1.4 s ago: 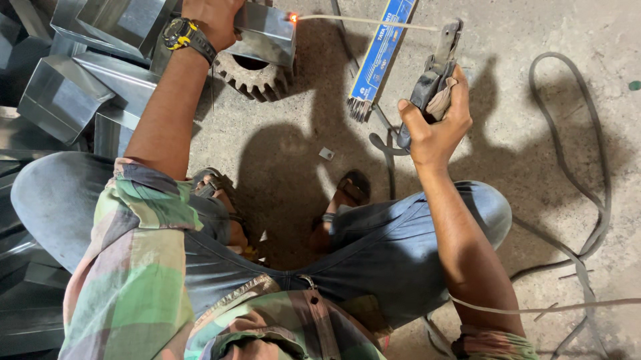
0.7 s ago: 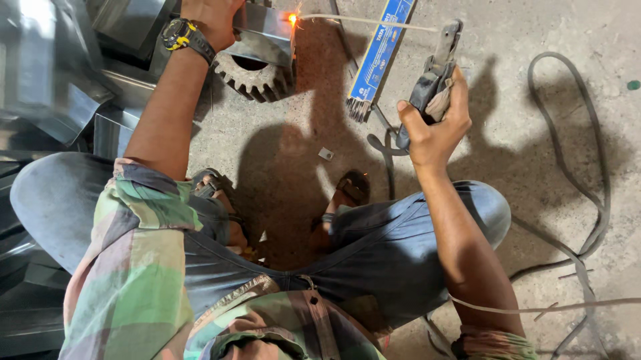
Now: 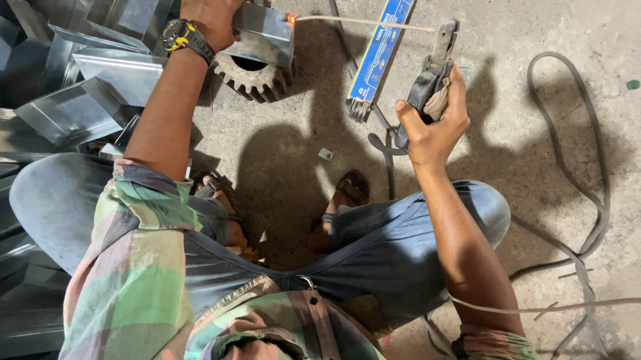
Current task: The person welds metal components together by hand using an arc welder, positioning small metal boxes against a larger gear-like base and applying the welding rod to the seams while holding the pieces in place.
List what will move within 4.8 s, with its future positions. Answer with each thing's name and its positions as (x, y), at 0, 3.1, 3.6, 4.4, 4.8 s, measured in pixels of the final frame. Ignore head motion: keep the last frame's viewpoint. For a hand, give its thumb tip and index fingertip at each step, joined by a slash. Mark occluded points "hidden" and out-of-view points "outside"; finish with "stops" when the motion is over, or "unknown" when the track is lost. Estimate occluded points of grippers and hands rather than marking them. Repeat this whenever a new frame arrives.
sheet metal box: hidden (256, 31) (259, 35) (259, 52) (259, 63)

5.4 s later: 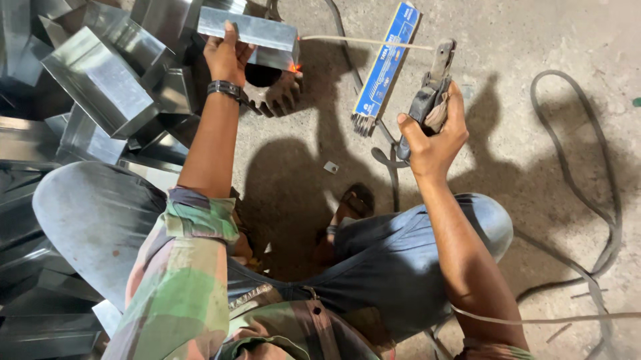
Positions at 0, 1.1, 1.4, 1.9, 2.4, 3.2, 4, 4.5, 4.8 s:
electrode holder with welding rod: (430, 97) (425, 92) (426, 90) (438, 87) (432, 89) (420, 99) (419, 96) (420, 94) (421, 91)
sheet metal box: (248, 38) (246, 30) (246, 30) (240, 36) (238, 39) hidden (254, 53) (257, 51) (258, 49)
left hand: (230, 23)/(236, 25) (155, 16)/(155, 20) (159, 15)/(159, 21) (194, 30)/(196, 37) (230, 7)/(229, 9) unknown

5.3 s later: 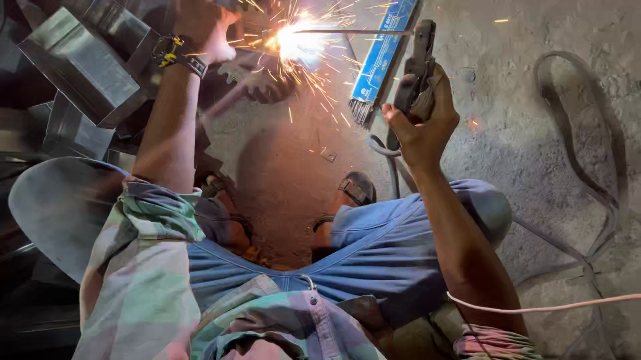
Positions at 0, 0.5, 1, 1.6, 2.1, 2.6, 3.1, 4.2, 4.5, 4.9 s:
electrode holder with welding rod: (414, 80) (454, 71) (478, 81) (458, 89) (449, 87) (443, 86) (425, 83) (410, 79) stops
sheet metal box: (250, 43) (247, 47) (252, 72) hidden hidden hidden hidden hidden hidden hidden
sheet metal box with black lettering: (82, 66) (82, 66) (82, 66) (82, 66) (86, 87) outside (227, 27) (229, 7) stops
left hand: (228, 49)/(237, 18) (229, 56)/(232, 32) (239, 77)/(234, 52) outside (161, 65)/(159, 64) outside (205, 14)/(207, 25) outside outside outside
right hand: (390, 105)/(416, 69) (428, 83)/(467, 51) (459, 81)/(481, 73) (441, 87)/(462, 80) (428, 86)/(456, 75) (421, 88)/(456, 76) (403, 96)/(444, 73) (388, 101)/(425, 72) stops

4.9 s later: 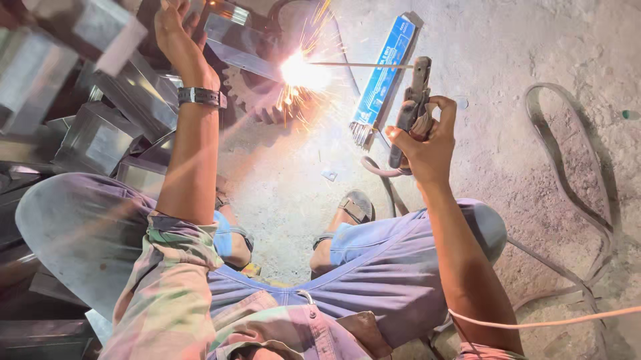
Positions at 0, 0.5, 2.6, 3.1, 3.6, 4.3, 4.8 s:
electrode holder with welding rod: (412, 110) (410, 108) (417, 108) (419, 107) (433, 103) (439, 107) (432, 113)
sheet metal box with black lettering: (247, 49) (247, 49) (247, 49) (247, 49) (247, 49) (255, 100) (256, 92)
right hand: (391, 128)/(424, 103) (391, 128)/(424, 100) (396, 125)/(432, 100) (398, 130)/(431, 102) (407, 122)/(445, 96) (419, 120)/(456, 100) (413, 126)/(449, 102)

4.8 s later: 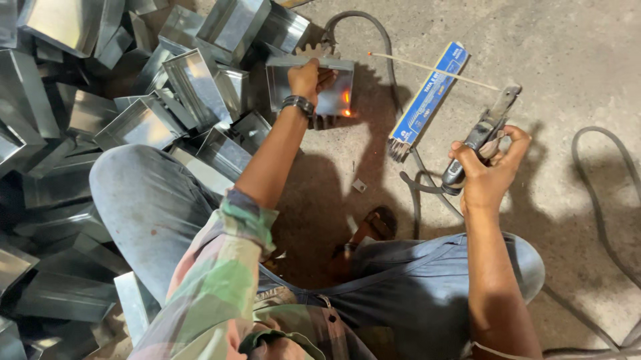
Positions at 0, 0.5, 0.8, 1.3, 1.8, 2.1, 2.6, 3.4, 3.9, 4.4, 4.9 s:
electrode holder with welding rod: (483, 136) (473, 132) (469, 131) (464, 130) (465, 129) (471, 129) (471, 128) (464, 129) (455, 130) stops
sheet metal box with black lettering: (311, 87) (315, 52) (310, 46) (310, 46) (310, 46) (310, 46) (307, 49) (312, 64) stops
left hand: (315, 57)/(320, 63) (315, 52)/(311, 59) (272, 35)/(262, 38) (251, 25)/(238, 22) (254, 24)/(240, 20) (259, 27)/(250, 25) (296, 36)/(288, 29) (321, 47)/(321, 29) unknown
right hand: (461, 145)/(502, 128) (448, 145)/(493, 126) (445, 146)/(486, 127) (442, 146)/(481, 125) (441, 148)/(478, 126) (444, 144)/(486, 124) (447, 139)/(490, 123) (440, 141)/(482, 123) (433, 145)/(473, 124) (432, 145)/(472, 125) (436, 151)/(473, 127)

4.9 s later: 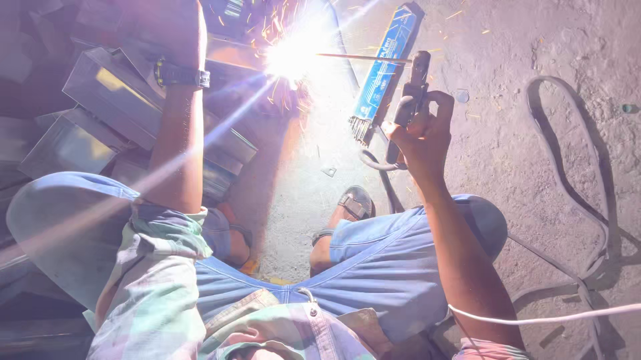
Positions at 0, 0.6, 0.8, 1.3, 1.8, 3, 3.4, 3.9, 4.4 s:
electrode holder with welding rod: (409, 104) (432, 97) (445, 98) (488, 106) (482, 103) (471, 93) (456, 94) (431, 94) (414, 90)
sheet metal box: (226, 146) (226, 146) (226, 146) (226, 146) (226, 146) (205, 134) (205, 132) (227, 48) (249, 37)
left hand: outside (225, 26)/(205, 2) (253, 72)/(244, 37) (249, 58)/(246, 28) outside (242, 129)/(221, 128) (231, 126)/(221, 128) (248, 43)/(242, 44) (229, 43)/(219, 49)
right hand: (391, 128)/(423, 97) (409, 110)/(446, 88) (424, 107)/(460, 88) (475, 104)/(509, 100) (470, 101)/(500, 99) (459, 93)/(492, 85) (449, 89)/(478, 85) (416, 101)/(451, 80) (393, 108)/(431, 83)

